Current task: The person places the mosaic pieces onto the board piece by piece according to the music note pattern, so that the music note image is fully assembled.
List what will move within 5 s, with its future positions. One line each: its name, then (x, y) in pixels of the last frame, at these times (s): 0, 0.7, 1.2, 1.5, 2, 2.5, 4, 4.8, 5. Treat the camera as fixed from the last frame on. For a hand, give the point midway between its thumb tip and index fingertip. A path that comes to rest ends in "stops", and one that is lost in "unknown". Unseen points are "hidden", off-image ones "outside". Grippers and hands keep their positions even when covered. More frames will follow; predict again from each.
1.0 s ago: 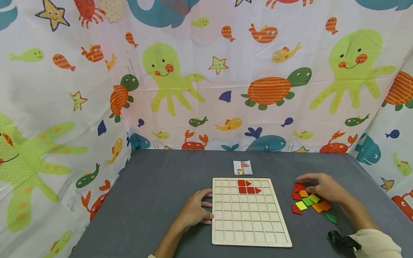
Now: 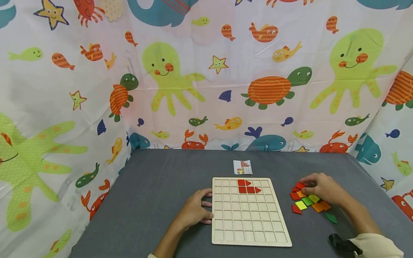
red square tile: (300, 186) (279, 188) (262, 189) (255, 190) (248, 193) (244, 197) stops
right hand: (299, 186) (278, 189) (262, 189) (255, 190) (248, 192) (244, 196) (255, 191) (279, 183) (284, 182)

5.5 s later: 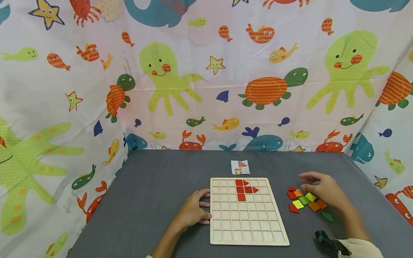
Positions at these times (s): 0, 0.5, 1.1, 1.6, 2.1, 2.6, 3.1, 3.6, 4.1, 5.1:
red square tile: (310, 190) (310, 190) (310, 188) (306, 185) (291, 182) (275, 184) (260, 188) (253, 193) (250, 197) (250, 197)
right hand: (299, 182) (311, 185) (311, 187) (306, 185) (290, 182) (274, 183) (261, 187) (253, 191) (251, 195) (252, 195)

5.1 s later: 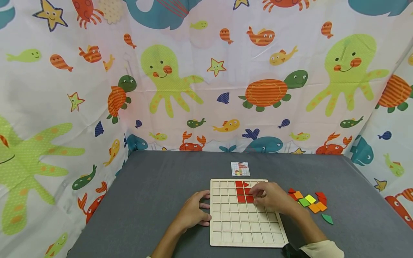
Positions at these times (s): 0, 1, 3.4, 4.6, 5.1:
red square tile: (293, 196) (293, 196) (268, 195) (258, 199) (258, 199)
right hand: (252, 197) (287, 188) (266, 196) (259, 197) (260, 197)

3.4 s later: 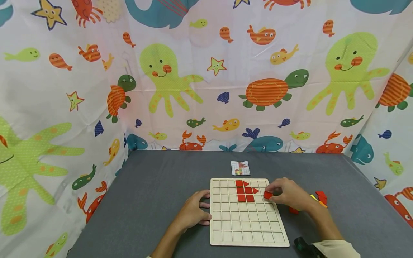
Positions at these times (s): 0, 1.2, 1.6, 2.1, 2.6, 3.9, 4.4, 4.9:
red square tile: (268, 195) (258, 199) stops
right hand: (267, 196) (260, 197) (260, 197) (273, 185) (289, 179) (288, 191) (288, 191) (284, 191)

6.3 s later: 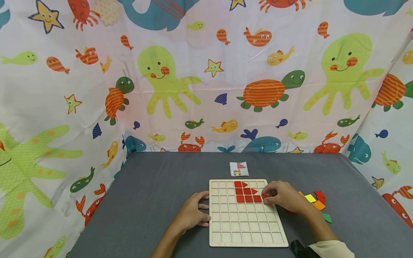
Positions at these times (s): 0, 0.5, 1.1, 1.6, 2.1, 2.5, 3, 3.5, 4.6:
orange square tile: hidden hidden hidden hidden hidden (299, 194) (297, 193) (297, 192) (281, 192)
right hand: (263, 198) (263, 199) (267, 194) (278, 185) (293, 188) (296, 191) (294, 190) (297, 192) (281, 194)

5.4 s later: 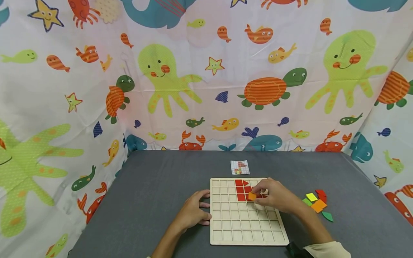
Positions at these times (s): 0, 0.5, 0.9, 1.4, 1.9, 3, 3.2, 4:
orange square tile: (252, 196) (247, 201) (245, 204) stops
right hand: (253, 197) (247, 202) (246, 204) (245, 205) (245, 204) (249, 198) (255, 195) (290, 198)

